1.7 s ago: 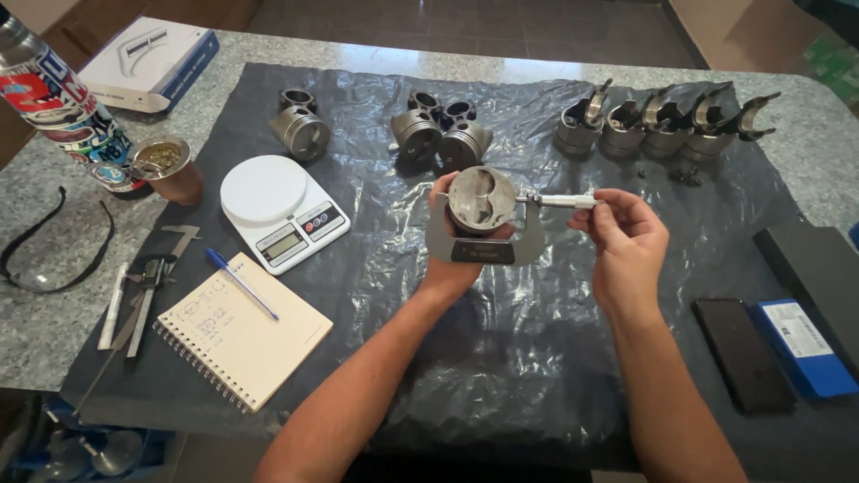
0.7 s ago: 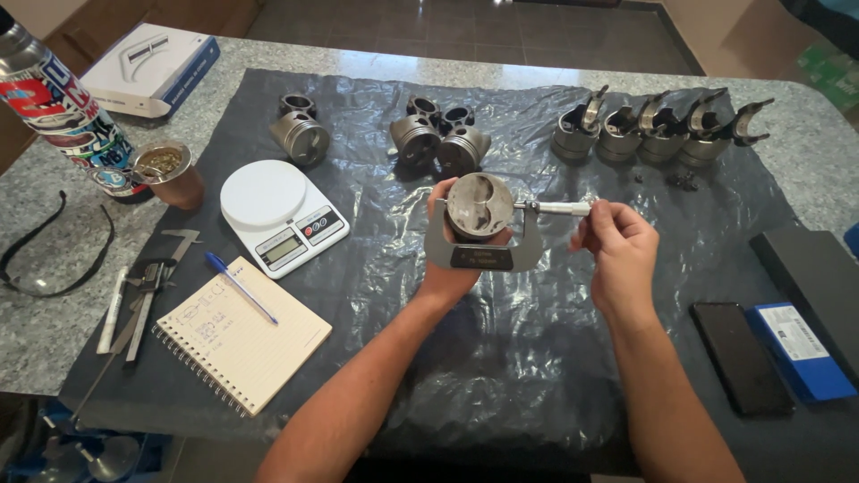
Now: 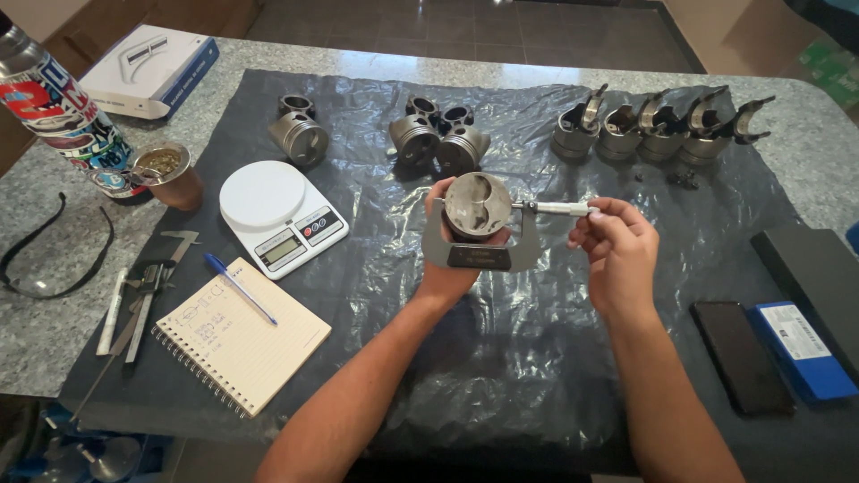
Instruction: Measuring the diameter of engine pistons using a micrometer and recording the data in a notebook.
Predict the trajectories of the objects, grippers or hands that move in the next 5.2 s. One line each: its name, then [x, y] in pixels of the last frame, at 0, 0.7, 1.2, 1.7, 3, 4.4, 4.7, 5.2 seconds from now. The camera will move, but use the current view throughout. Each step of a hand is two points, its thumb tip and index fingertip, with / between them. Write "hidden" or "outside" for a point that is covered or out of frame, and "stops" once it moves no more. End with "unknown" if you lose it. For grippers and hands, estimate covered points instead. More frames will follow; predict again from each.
right hand: [594, 213]/[592, 206] [595, 203]/[588, 214] [594, 210]/[587, 211] [594, 208]/[584, 219] [591, 210]/[586, 211] [595, 205]/[586, 227] [603, 204]/[591, 214] [595, 207]/[586, 223]

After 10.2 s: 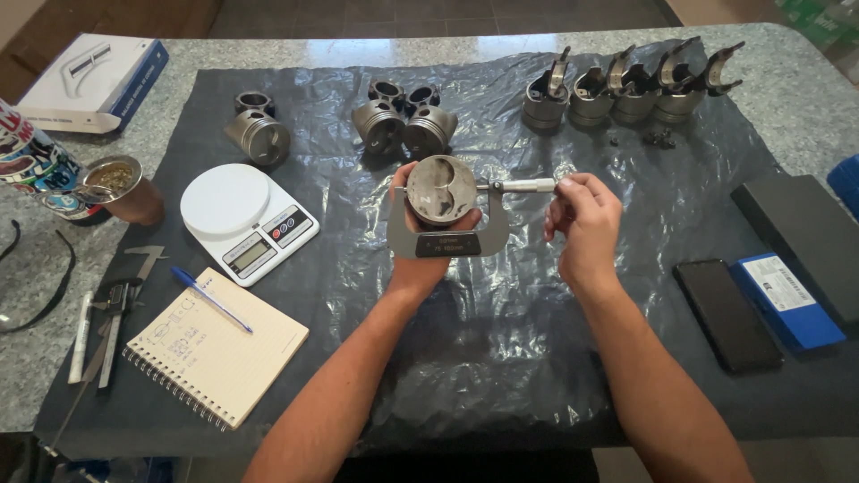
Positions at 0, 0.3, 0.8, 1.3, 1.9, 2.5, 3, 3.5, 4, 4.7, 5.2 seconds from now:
right hand: [565, 181]/[557, 190] [566, 174]/[558, 198] [569, 174]/[558, 193] [564, 182]/[559, 187] [564, 182]/[558, 194] [562, 180]/[555, 197] [561, 174]/[555, 198] [565, 170]/[557, 200] [514, 195]/[505, 199] [570, 177]/[559, 191] [505, 204]/[498, 207]

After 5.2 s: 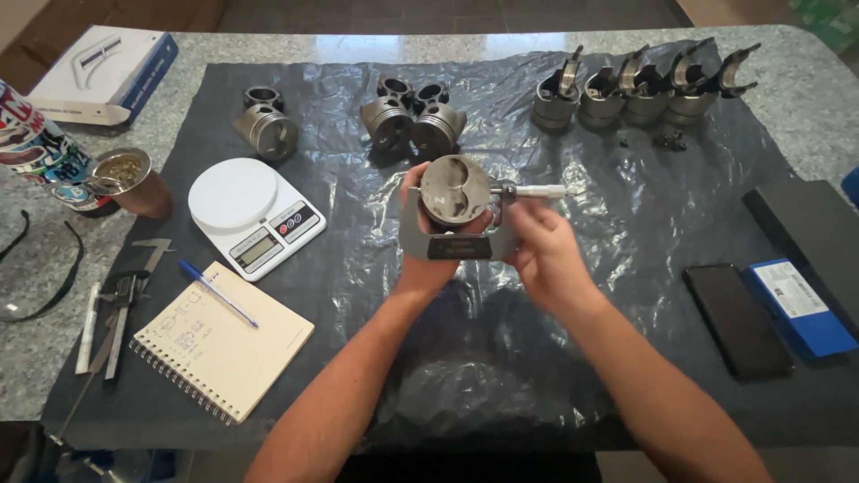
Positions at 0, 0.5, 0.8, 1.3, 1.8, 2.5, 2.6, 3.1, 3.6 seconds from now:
metal engine piston with connecting rod: [454, 190] [460, 181] [448, 179] [448, 182] [448, 185] [477, 221] [473, 225] [456, 234] [448, 254]
grey outside micrometer: [498, 235] [515, 238] [547, 226] [564, 230] [546, 243] [508, 294] stops
left hand: [487, 219]/[420, 166] [490, 214]/[422, 159] [467, 217]/[418, 157] [467, 214]/[420, 158] [465, 218]/[424, 161] [486, 250]/[476, 185] [474, 250]/[469, 190] [439, 247]/[445, 203] [425, 271]/[445, 230]
right hand: [515, 204]/[507, 207] [526, 209]/[522, 205] [554, 186]/[550, 188] [562, 201]/[557, 201] [541, 213]/[547, 213] [488, 236]/[482, 199] [476, 240]/[479, 202] [453, 257]/[476, 217] [450, 268]/[470, 238]

